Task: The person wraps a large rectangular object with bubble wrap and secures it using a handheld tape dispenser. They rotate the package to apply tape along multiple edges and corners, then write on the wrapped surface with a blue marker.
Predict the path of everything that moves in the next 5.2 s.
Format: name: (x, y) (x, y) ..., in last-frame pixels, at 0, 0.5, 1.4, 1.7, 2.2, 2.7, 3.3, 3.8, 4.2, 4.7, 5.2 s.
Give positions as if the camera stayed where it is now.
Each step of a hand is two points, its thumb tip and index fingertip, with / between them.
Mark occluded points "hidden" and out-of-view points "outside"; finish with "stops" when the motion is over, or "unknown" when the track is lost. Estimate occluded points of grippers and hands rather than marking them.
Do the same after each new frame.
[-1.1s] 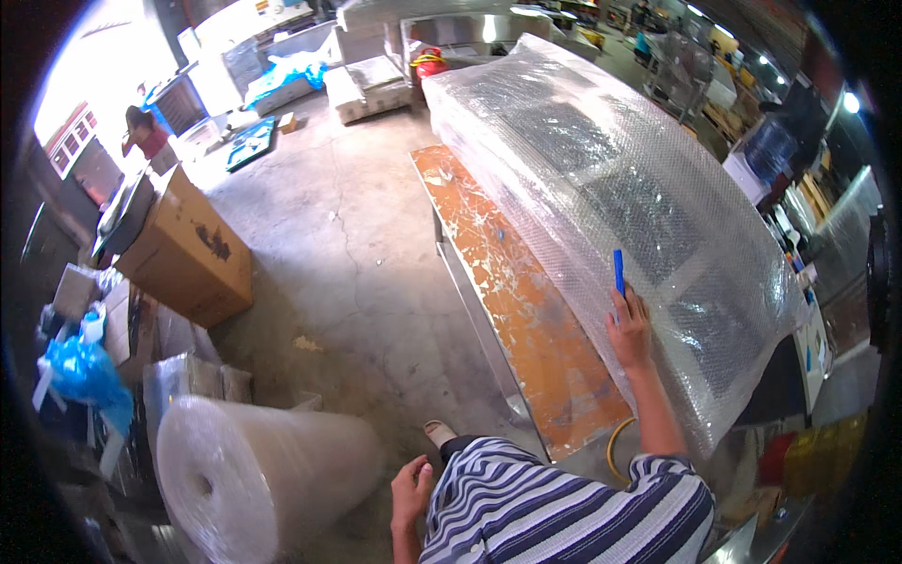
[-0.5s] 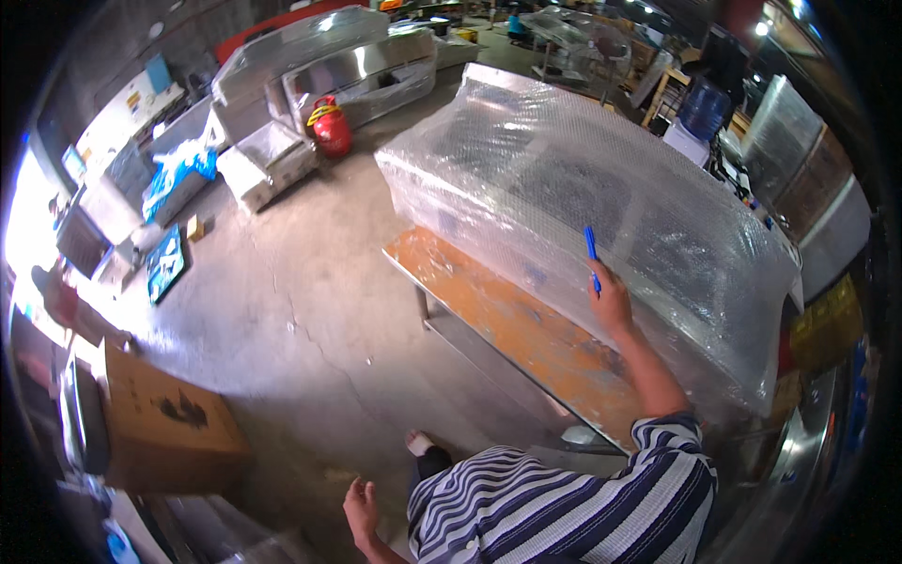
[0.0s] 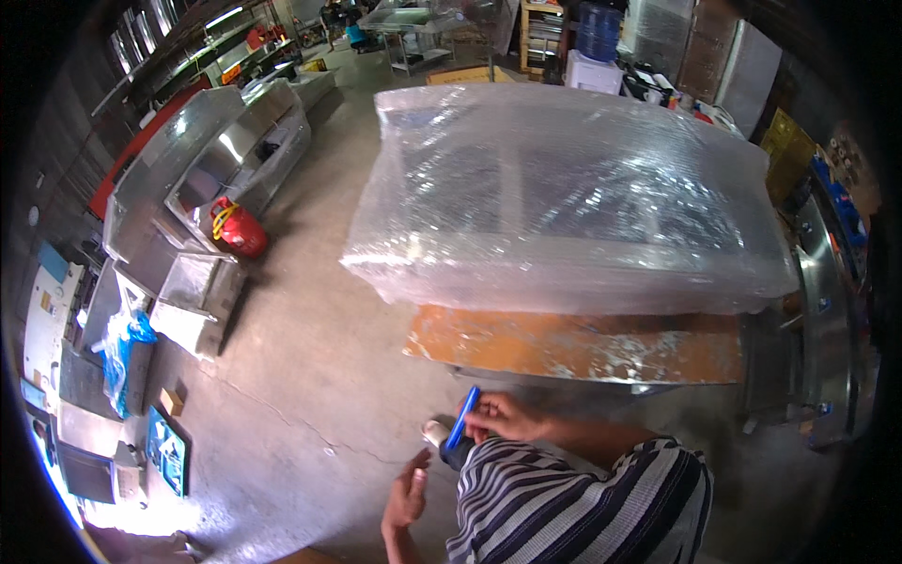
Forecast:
blue marker: (464, 416) (324, 333) (433, 134) (447, 119) (441, 110) (439, 110) (439, 117) stops
blue marker cap: (454, 439) (303, 357) (331, 151) (344, 105) (409, 94) stops
left hand: (420, 466)/(423, 454) (314, 355)/(314, 352) (311, 211)/(313, 223) (359, 115)/(357, 96) (422, 112)/(418, 94) (421, 109)/(418, 95) unknown
right hand: (467, 416)/(460, 417) (296, 340)/(320, 352) (439, 112)/(427, 148) (443, 103)/(446, 111) (431, 112)/(436, 103) (430, 113)/(433, 103) (428, 120)/(430, 113) stops

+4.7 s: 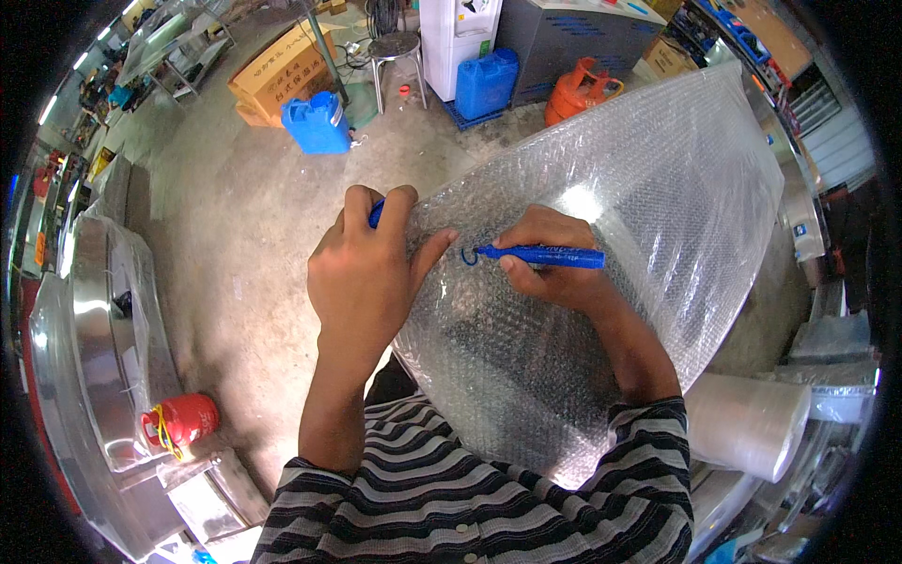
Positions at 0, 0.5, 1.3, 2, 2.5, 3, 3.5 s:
blue marker: (543, 255) (533, 258) (527, 266) (528, 271) (585, 231) (558, 235) (555, 251)
right hand: (501, 263)/(503, 247) (495, 270)/(493, 247) (490, 278)/(487, 256) (493, 283)/(491, 264) (540, 235)/(543, 213) (520, 243)/(521, 218) (518, 265)/(519, 248)

